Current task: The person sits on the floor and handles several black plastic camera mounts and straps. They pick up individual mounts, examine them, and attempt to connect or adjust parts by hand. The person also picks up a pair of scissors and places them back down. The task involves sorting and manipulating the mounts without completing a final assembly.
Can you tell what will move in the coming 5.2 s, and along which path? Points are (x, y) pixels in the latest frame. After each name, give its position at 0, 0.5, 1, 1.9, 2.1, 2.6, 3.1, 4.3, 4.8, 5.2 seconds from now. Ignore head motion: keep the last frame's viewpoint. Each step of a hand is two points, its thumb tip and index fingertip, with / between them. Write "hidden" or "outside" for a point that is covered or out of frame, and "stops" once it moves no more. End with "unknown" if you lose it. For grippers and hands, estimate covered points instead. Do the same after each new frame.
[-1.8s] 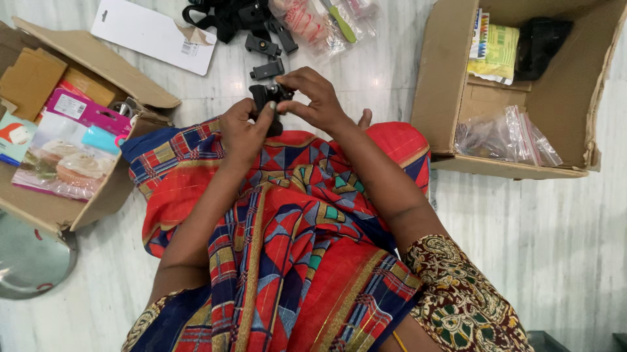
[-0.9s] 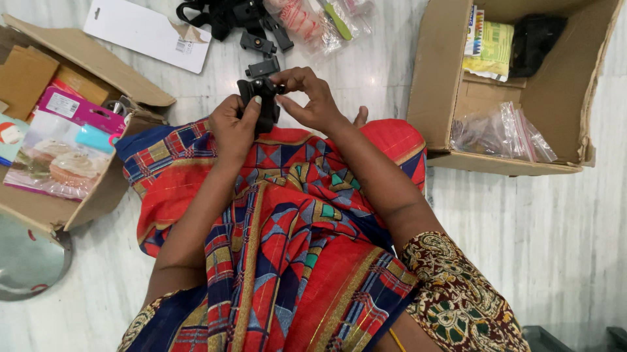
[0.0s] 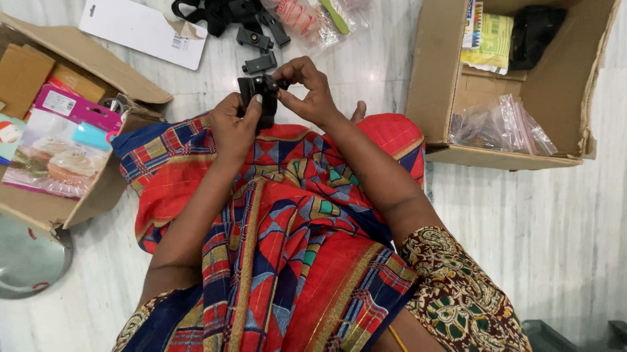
black strap mount with screw knob: (260, 99) (270, 100) (278, 99) (253, 108) (248, 92) (522, 22) hidden (528, 41) stops
black phone clamp: (259, 64) (259, 64) (259, 64) (259, 64) (259, 64) (259, 64) (259, 64) (260, 64) (272, 76) (266, 79)
black phone clamp: (254, 38) (254, 38) (254, 38) (254, 38) (254, 38) (254, 38) (254, 38) (272, 55) (285, 69) (298, 54)
left hand: (256, 98)/(250, 114) (275, 126)/(234, 57) (280, 131)/(286, 120) (232, 90)/(242, 78) (226, 69)/(210, 46) (178, 99)/(182, 95) (208, 89)/(210, 83) (263, 63)/(276, 35) (279, 63)/(289, 48) (267, 70)/(285, 53)
right hand: (277, 93)/(288, 75) (281, 90)/(275, 74) (297, 66)/(296, 51) (274, 129)/(248, 79) (264, 114)/(261, 67) (524, 22)/outside unknown

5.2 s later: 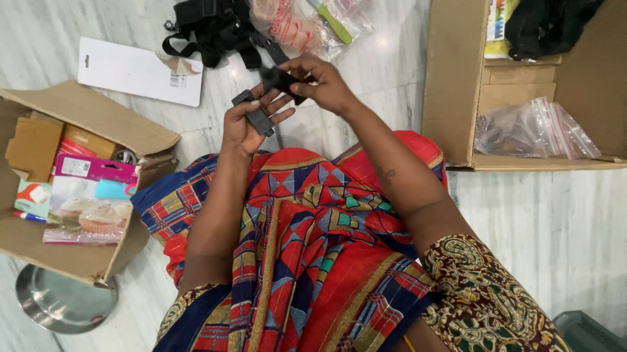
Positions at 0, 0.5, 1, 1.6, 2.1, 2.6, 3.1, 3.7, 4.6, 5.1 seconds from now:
black phone clamp: (255, 114) (261, 118) (249, 105) (260, 118) (253, 115) (200, 132) (210, 109) (227, 114) (246, 131) (255, 143)
black phone clamp: (283, 82) (275, 93) (259, 88) (274, 95) (269, 99) (213, 120) (220, 98) (239, 104) (258, 120) (267, 151)
black phone clamp: (273, 51) (273, 51) (273, 51) (273, 51) (273, 51) (273, 51) (268, 69) (267, 104) (273, 134) (292, 137)
left hand: (255, 104)/(271, 82) (263, 103)/(272, 83) (269, 98)/(260, 73) (282, 112)/(272, 81) (276, 110)/(269, 86) (200, 114)/(202, 99) (213, 96)/(210, 82) (250, 115)/(241, 91) (269, 131)/(261, 103) (273, 141)/(269, 116)
right hand: (292, 94)/(284, 77) (287, 78)/(288, 54) (277, 99)/(268, 82) (284, 100)/(275, 84) (280, 106)/(271, 93) (292, 81)/(290, 66) (285, 94)/(283, 91) (278, 95)/(271, 81) (274, 122)/(267, 121) (316, 137)/(314, 124)

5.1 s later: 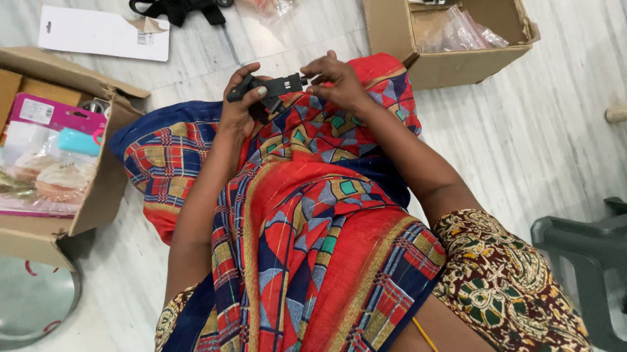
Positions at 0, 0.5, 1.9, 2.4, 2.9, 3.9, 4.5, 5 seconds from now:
black phone clamp: (245, 96) (243, 102) (240, 123) (237, 139) (266, 136) (284, 149) stops
black phone clamp: (259, 104) (263, 110) (254, 110) (257, 119) (268, 125) (274, 159) stops
black phone clamp: (285, 85) (278, 91) (279, 102) (314, 86) (328, 95) (274, 117) (275, 119) (268, 112)
left hand: (265, 92)/(257, 66) (264, 97)/(257, 72) (272, 123)/(257, 91) (234, 125)/(232, 86) (286, 141)/(274, 116) (271, 134)/(262, 115) (273, 139)/(266, 119) (266, 134)/(258, 113)
right hand: (310, 86)/(306, 71) (301, 100)/(298, 79) (308, 109)/(310, 96) (336, 97)/(342, 83) (342, 113)/(346, 113) (306, 117)/(301, 115) (306, 123)/(303, 127) (316, 108)/(301, 116)

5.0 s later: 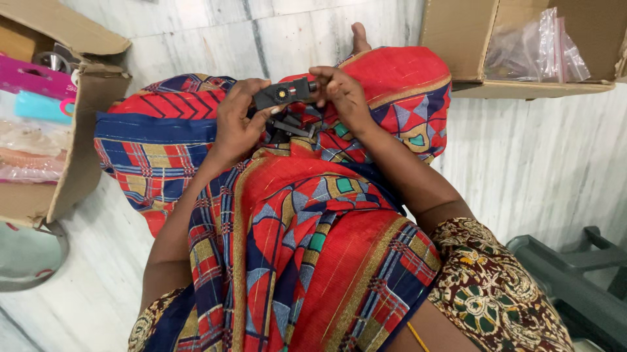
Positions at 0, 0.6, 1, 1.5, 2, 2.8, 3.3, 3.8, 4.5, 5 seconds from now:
left hand: (273, 108)/(266, 83) (270, 106)/(262, 82) (269, 105)/(261, 82) (280, 114)/(270, 90) (277, 111)/(267, 86) (279, 113)/(269, 89) (278, 112)/(269, 87) (279, 112)/(270, 88) (262, 89)/(271, 88) (267, 83)/(270, 80)
right hand: (333, 85)/(312, 88) (333, 94)/(323, 98) (316, 105)/(322, 104) (316, 106)/(317, 85) (318, 97)/(318, 74) (319, 97)/(320, 75) (317, 101)/(328, 83) (313, 100)/(315, 83) (299, 101)/(303, 86) (308, 83)/(310, 88)

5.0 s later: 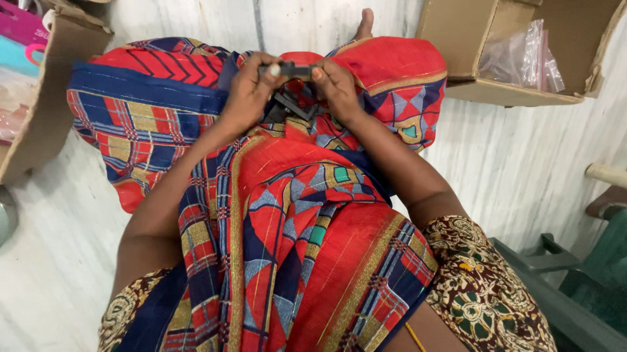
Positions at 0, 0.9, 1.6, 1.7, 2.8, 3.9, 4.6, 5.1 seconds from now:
black phone clamp: (295, 107) (277, 104) (281, 111) (282, 110) (251, 68) (251, 80) (252, 85) (260, 92)
black phone clamp: (276, 113) hidden hidden hidden (313, 74) (270, 54) (270, 46) (275, 58)
black phone clamp: (288, 71) (276, 69) (274, 86) (273, 84) (207, 31) (206, 55) (205, 59) (213, 68)
left hand: (274, 68)/(276, 66) (280, 84)/(270, 70) (290, 103)/(281, 86) (289, 101)/(281, 85) (248, 55)/(245, 24) (245, 44)/(249, 29) (241, 44)/(242, 26) (255, 55)/(250, 37)
right hand: (314, 75)/(314, 81) (298, 80)/(298, 58) (310, 89)/(311, 83) (309, 88)/(312, 84) (312, 62)/(308, 52) (301, 79)/(307, 57) (294, 74)/(299, 64) (291, 84)/(301, 74)

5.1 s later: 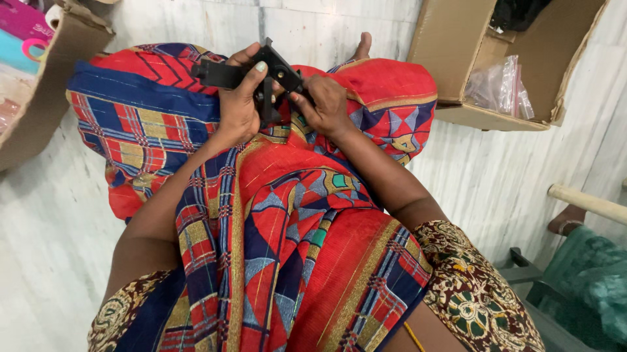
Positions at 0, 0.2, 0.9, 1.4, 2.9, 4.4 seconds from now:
black phone clamp: (266, 101) (262, 99) (455, 95) (559, 82) outside (514, 34)
black phone clamp: (280, 70) (278, 73) (442, 87) (562, 75) outside (535, 33)
black phone clamp: (218, 74) (218, 71) (482, 71) (597, 64) outside (538, 16)
left hand: (261, 66)/(257, 48) (259, 65)/(253, 50) (479, 112)/(504, 66) (570, 107)/(617, 70) (298, 42)/(295, 26) outside
right hand: (292, 95)/(303, 88) (291, 97)/(295, 81) (484, 103)/(464, 62) (606, 80)/(591, 59) outside outside

